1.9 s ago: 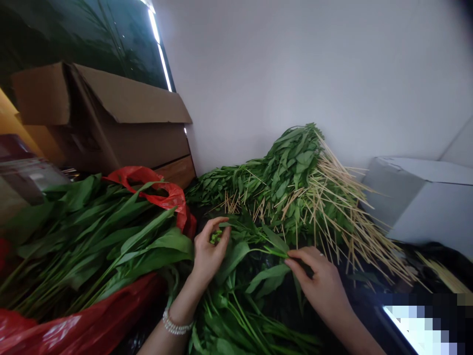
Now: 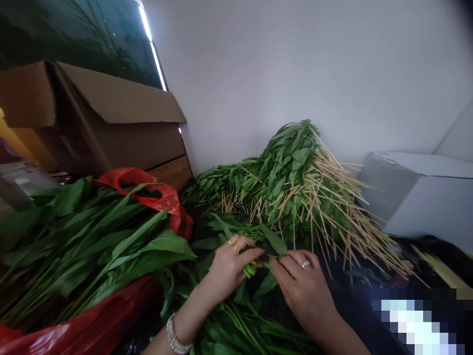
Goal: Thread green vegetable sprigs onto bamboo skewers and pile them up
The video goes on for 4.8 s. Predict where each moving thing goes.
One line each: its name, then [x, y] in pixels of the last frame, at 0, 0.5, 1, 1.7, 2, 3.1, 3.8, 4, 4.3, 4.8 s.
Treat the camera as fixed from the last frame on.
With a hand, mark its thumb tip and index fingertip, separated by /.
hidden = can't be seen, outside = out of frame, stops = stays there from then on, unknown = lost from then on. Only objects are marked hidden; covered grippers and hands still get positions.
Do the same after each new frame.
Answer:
bunch of plucked green sprigs: [238, 256] [239, 254] [236, 253] [230, 246] [235, 253] [221, 232] [238, 261] [238, 261] [226, 252] [221, 238]
leafy water spinach stalks: [265, 263] [265, 253] [262, 259] [258, 262] [258, 268] [256, 256] [266, 265] [265, 267] [269, 261] [281, 259]
left hand: [260, 262]/[264, 252] [251, 258]/[259, 253] [246, 256]/[250, 257] [247, 241]/[250, 250] [260, 262]/[261, 264] [227, 227]/[227, 232] [259, 270]/[266, 268] [264, 281]/[260, 278] [242, 238]/[244, 249] [201, 200]/[208, 199]
right hand: [275, 268]/[267, 261] [287, 259]/[279, 249] [281, 262]/[274, 266] [281, 262]/[273, 263] [280, 265]/[270, 260] [281, 265]/[275, 268] [279, 273]/[272, 279] [277, 276]/[269, 284] [279, 258]/[270, 265] [283, 254]/[274, 253]

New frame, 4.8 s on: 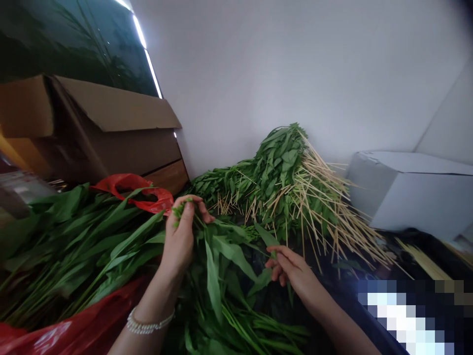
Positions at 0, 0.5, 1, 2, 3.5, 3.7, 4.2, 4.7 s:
bunch of plucked green sprigs: [211, 235] [216, 206] [231, 229] stops
leafy water spinach stalks: hidden hidden hidden hidden [243, 289] [253, 256] stops
left hand: [194, 202]/[200, 201] [253, 212]/[252, 202] [265, 235]/[268, 226] [275, 259]/[271, 263] [235, 281]/[237, 281] [236, 250]/[240, 247] [244, 250]/[250, 245] [243, 250]/[248, 250]
right hand: [273, 251]/[267, 251] [277, 249]/[274, 247] [276, 253]/[273, 235] [279, 259]/[277, 273] [259, 306]/[262, 310] [266, 271]/[262, 274] [269, 261]/[268, 266] [275, 260]/[267, 260]

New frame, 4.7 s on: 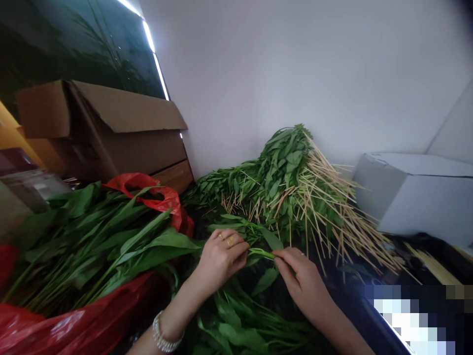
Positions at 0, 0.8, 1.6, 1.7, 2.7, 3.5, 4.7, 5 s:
leafy water spinach stalks: [259, 253] [263, 254] [257, 264] [256, 261] [264, 261] [261, 264] [260, 268] [257, 264]
bunch of plucked green sprigs: hidden hidden hidden hidden [217, 263] [216, 262] [231, 261] [223, 241]
left hand: [246, 249]/[252, 249] [252, 253]/[253, 239] [243, 259]/[247, 261] [244, 254]/[249, 257] [257, 262]/[257, 263] [249, 264]/[250, 268] [263, 258]/[266, 270] [244, 236]/[245, 242]
right hand: [278, 260]/[270, 260] [278, 262]/[277, 272] [273, 270]/[269, 281] [272, 269]/[267, 279] [277, 265]/[270, 258] [274, 268]/[272, 276] [279, 266]/[269, 264] [280, 263]/[272, 265]

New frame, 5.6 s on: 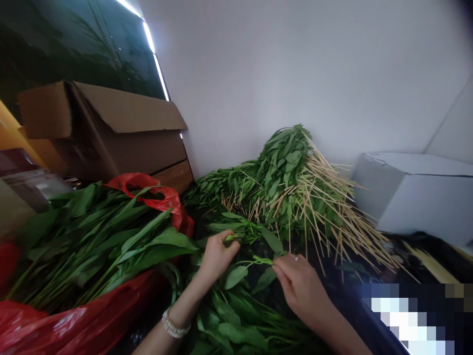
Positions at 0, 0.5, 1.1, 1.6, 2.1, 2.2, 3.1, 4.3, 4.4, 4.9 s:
bunch of plucked green sprigs: [222, 245] [230, 261] [239, 286] [228, 254] [203, 233] [199, 231] [235, 260] [204, 226] [190, 220] [242, 261]
leafy water spinach stalks: hidden hidden [252, 331] [255, 271] [256, 270] [256, 270] [261, 273] [252, 271] [252, 271] [263, 277]
left hand: [237, 246]/[241, 248] [260, 257]/[263, 267] [269, 318]/[273, 304] [251, 255]/[252, 256] [217, 223]/[220, 225] [209, 220]/[212, 223] [259, 261]/[265, 257] [204, 217]/[208, 219] [201, 214]/[203, 212] [257, 259]/[268, 256]
right hand: [275, 266]/[277, 280] [273, 267]/[266, 268] [280, 258]/[277, 261] [282, 255]/[272, 254] [293, 244]/[287, 254] [292, 244]/[289, 257] [275, 259]/[277, 276] [277, 256]/[275, 272] [277, 256]/[274, 272] [282, 255]/[280, 269]

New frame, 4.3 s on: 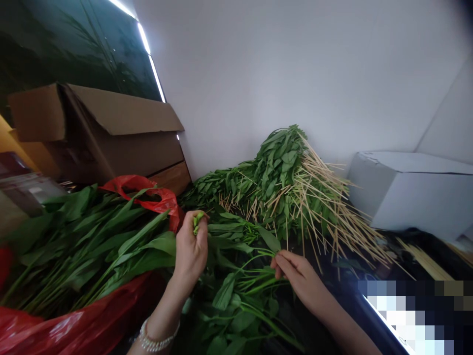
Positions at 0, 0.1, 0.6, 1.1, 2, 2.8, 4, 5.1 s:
bunch of plucked green sprigs: [201, 227] [187, 221] [240, 261] [220, 248] [219, 296] [233, 256] [237, 266] [220, 249]
leafy water spinach stalks: [250, 270] [250, 270] [261, 276] [254, 276] [260, 247] [262, 261] [262, 266] [260, 266]
left hand: [201, 218]/[205, 219] [198, 215]/[200, 212] [254, 258]/[266, 256] [238, 245]/[239, 244] [232, 308]/[235, 314] [241, 253]/[251, 246] [253, 260]/[259, 256] [225, 232]/[224, 242]
right hand: [275, 255]/[272, 270] [274, 255]/[272, 271] [279, 254]/[277, 268] [281, 271]/[275, 273] [308, 242]/[302, 237] [285, 254]/[278, 253] [278, 262]/[272, 262] [277, 266]/[273, 271]

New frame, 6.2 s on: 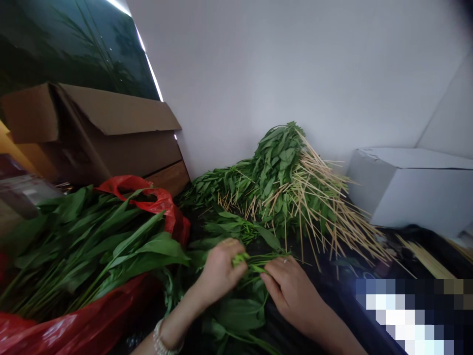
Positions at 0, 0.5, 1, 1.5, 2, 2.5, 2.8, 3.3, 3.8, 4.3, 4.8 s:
bunch of plucked green sprigs: [228, 262] [223, 261] [237, 279] [234, 270] [231, 268] [178, 261] [157, 257] [175, 259] [220, 265] [221, 263] [200, 244]
left hand: [237, 254]/[237, 260] [244, 254]/[250, 251] [251, 281]/[259, 267] [249, 273]/[251, 279] [256, 271]/[253, 259] [172, 219]/[178, 220] [133, 210]/[141, 212] [187, 231]/[183, 229] [246, 261]/[248, 256] [236, 262]/[244, 259] [215, 229]/[216, 230]
right hand: [267, 273]/[269, 285] [265, 270]/[262, 273] [270, 271]/[263, 270] [262, 273]/[261, 285] [263, 273]/[261, 279] [282, 261]/[269, 254] [285, 264]/[270, 253] [279, 255]/[273, 257] [281, 260]/[274, 258] [274, 261]/[269, 253] [275, 259]/[270, 264]

